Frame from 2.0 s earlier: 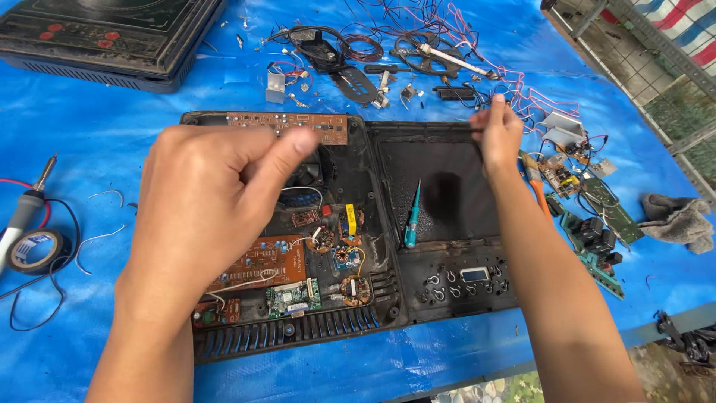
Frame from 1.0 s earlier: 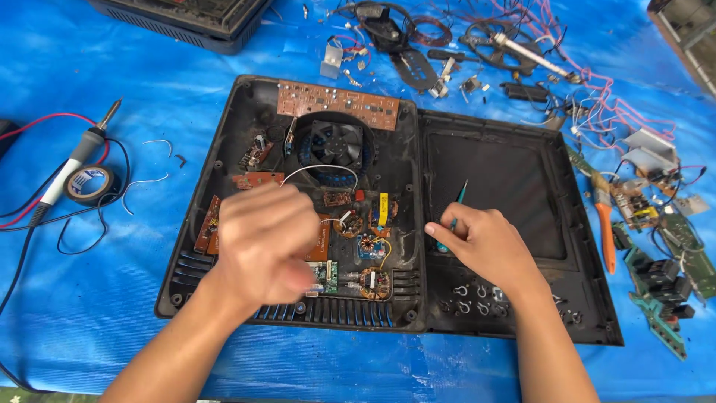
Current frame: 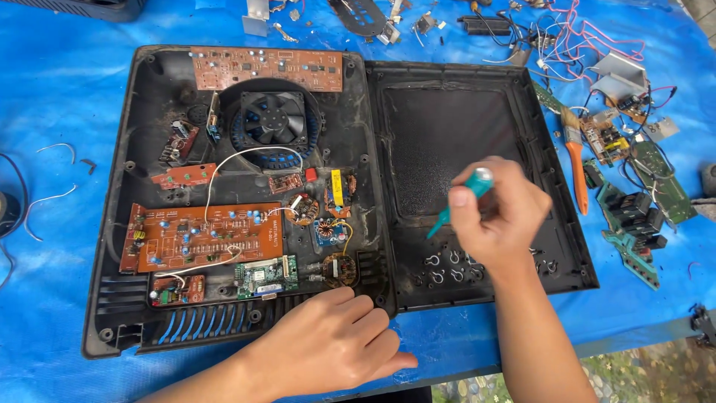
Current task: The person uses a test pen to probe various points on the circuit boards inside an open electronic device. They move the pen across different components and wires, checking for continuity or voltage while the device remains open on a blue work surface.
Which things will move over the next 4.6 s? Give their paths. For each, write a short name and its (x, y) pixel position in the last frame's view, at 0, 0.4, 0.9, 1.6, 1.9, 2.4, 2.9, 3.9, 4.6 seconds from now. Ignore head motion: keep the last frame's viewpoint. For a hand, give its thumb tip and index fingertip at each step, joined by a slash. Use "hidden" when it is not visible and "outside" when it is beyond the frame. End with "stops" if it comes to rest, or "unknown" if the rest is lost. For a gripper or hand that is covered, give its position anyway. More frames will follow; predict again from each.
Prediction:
teal test pen screwdriver: (461, 199) (427, 201) (466, 203) (458, 199) (458, 197) (457, 196) (452, 202) (470, 210) (472, 214)
right hand: (453, 186)/(459, 187) (419, 193)/(425, 189) (455, 186)/(461, 193) (440, 174)/(460, 187) (441, 172)/(459, 186) (441, 171)/(459, 185) (446, 184)/(447, 190) (465, 189)/(465, 196) (465, 197)/(468, 205)

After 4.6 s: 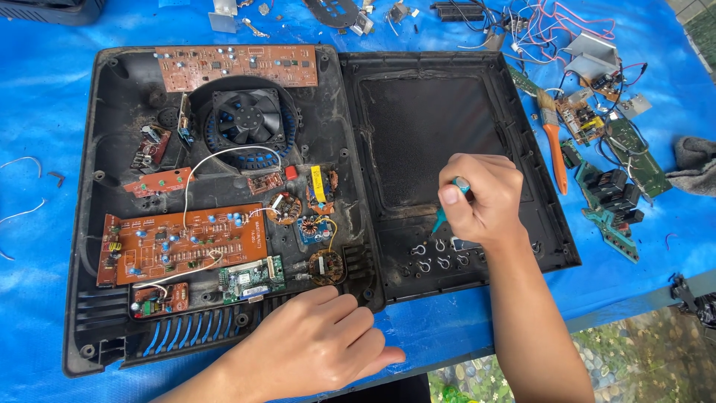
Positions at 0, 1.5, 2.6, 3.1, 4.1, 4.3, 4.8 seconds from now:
teal test pen screwdriver: (449, 201) (464, 229) (480, 213) (507, 224) (484, 216) (478, 214) (484, 211)
left hand: (408, 358)/(351, 354) (408, 358)/(351, 355) (404, 354)/(348, 350) (391, 315)/(355, 292) (405, 390)/(415, 392) (403, 389)/(390, 392) (403, 382)/(379, 387)
right hand: (444, 185)/(449, 193) (471, 237)/(464, 218) (484, 222)/(491, 205) (550, 221)/(535, 204) (493, 201)/(498, 205) (487, 199)/(493, 203) (495, 199)/(499, 201)

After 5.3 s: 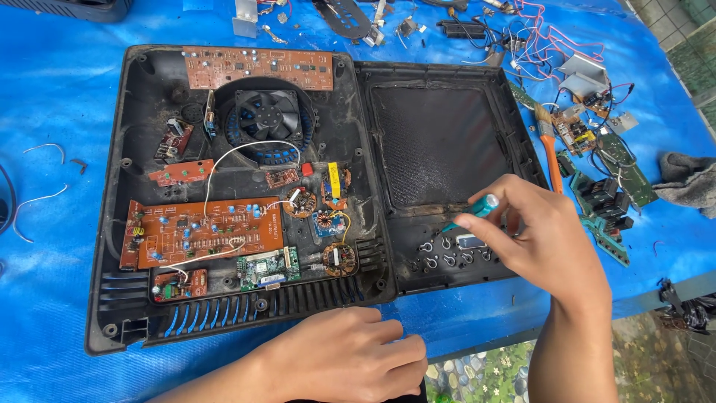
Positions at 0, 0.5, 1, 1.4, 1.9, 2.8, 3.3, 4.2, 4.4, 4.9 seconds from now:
teal test pen screwdriver: (469, 215) (471, 217) (475, 214) (482, 212) (502, 208) (507, 259) (504, 188) (425, 186) (427, 181) (417, 177)
left hand: (424, 369)/(396, 368) (425, 371)/(393, 369) (425, 377)/(393, 367) (425, 376)/(391, 368) (424, 375)/(389, 368) (419, 323)/(391, 321) (402, 327)/(372, 336) (407, 356)/(392, 361) (408, 344)/(388, 359) (409, 344)/(384, 356)
right hand: (463, 222)/(476, 210) (462, 224)/(472, 217) (463, 216)/(491, 218) (492, 213)/(491, 180) (520, 205)/(529, 185) (538, 252)/(536, 221) (548, 175)/(536, 143) (421, 187)/(450, 159) (421, 181)/(449, 154) (416, 172)/(446, 153)

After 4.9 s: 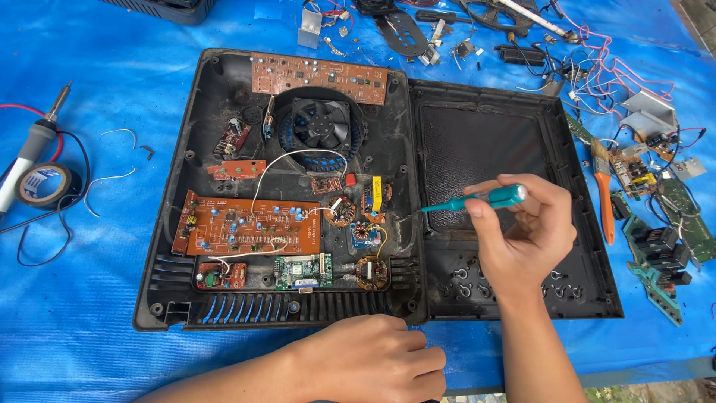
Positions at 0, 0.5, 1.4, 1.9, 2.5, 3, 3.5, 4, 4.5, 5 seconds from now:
teal test pen screwdriver: (468, 203) (467, 203) (440, 212) (436, 212) (431, 214) (437, 216) (436, 214) (483, 202) (492, 232) (479, 225)
left hand: (436, 372)/(410, 379) (435, 366)/(409, 378) (434, 361)/(409, 378) (432, 359)/(407, 378) (432, 362)/(408, 377) (431, 363)/(407, 378) (433, 363)/(407, 378) outside/(406, 383) (442, 340)/(422, 300) (406, 309)/(437, 295)
right hand: (467, 198)/(502, 182) (467, 198)/(503, 182) (428, 213)/(460, 189) (426, 215)/(457, 192) (420, 216)/(449, 192) (421, 219)/(451, 192) (426, 219)/(458, 192) (513, 183)/(520, 162) (524, 205)/(515, 169) (508, 203)/(504, 165)

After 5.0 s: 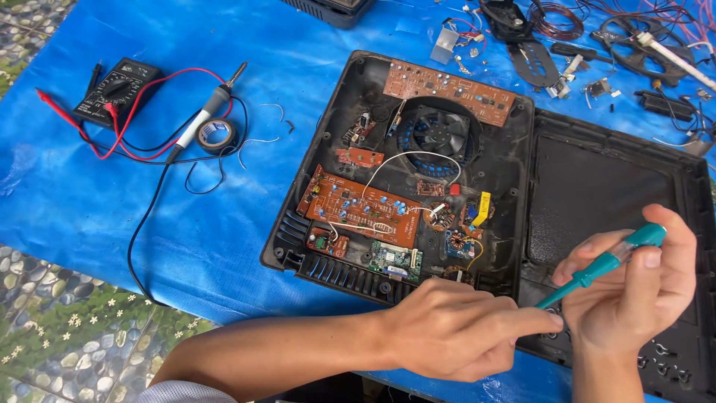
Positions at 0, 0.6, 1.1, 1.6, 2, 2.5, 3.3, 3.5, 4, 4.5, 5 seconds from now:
teal test pen screwdriver: (599, 266) (614, 277) (606, 249) (543, 276) (497, 272) (493, 274) (495, 275) (496, 277) (491, 275) (491, 275) (533, 284)
left hand: (504, 324)/(550, 317) (508, 333)/(554, 331) outside outside outside/(485, 395) outside/(482, 393) outside/(482, 393) outside/(482, 393) outside/(482, 393) outside/(478, 390) (490, 385)/(491, 380)
right hand: (646, 251)/(644, 213) (660, 264)/(610, 263) (647, 227)/(656, 208) (565, 276)/(501, 261) (473, 268)/(462, 256) (460, 254)/(466, 274) (462, 252)/(474, 283) (461, 254)/(471, 281) (459, 255)/(461, 270) (458, 256)/(460, 270) (489, 252)/(500, 261)

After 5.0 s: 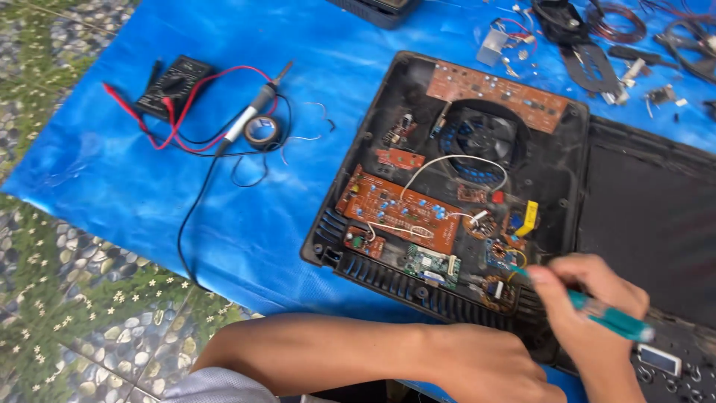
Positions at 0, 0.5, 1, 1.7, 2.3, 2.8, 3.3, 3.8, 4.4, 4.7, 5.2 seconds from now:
teal test pen screwdriver: (582, 303) (578, 266) (547, 250) (502, 238) (497, 238) outside outside outside outside outside outside
small green circuit board: outside outside outside outside outside outside outside outside outside outside (661, 295)
left hand: outside/(527, 399) outside outside outside outside outside outside outside outside outside outside/(606, 363)
right hand: (534, 265)/(545, 277) (556, 260)/(542, 245) (523, 247)/(539, 242) (492, 253)/(499, 250) (485, 258)/(495, 254) outside outside outside outside outside (696, 319)/(708, 306)

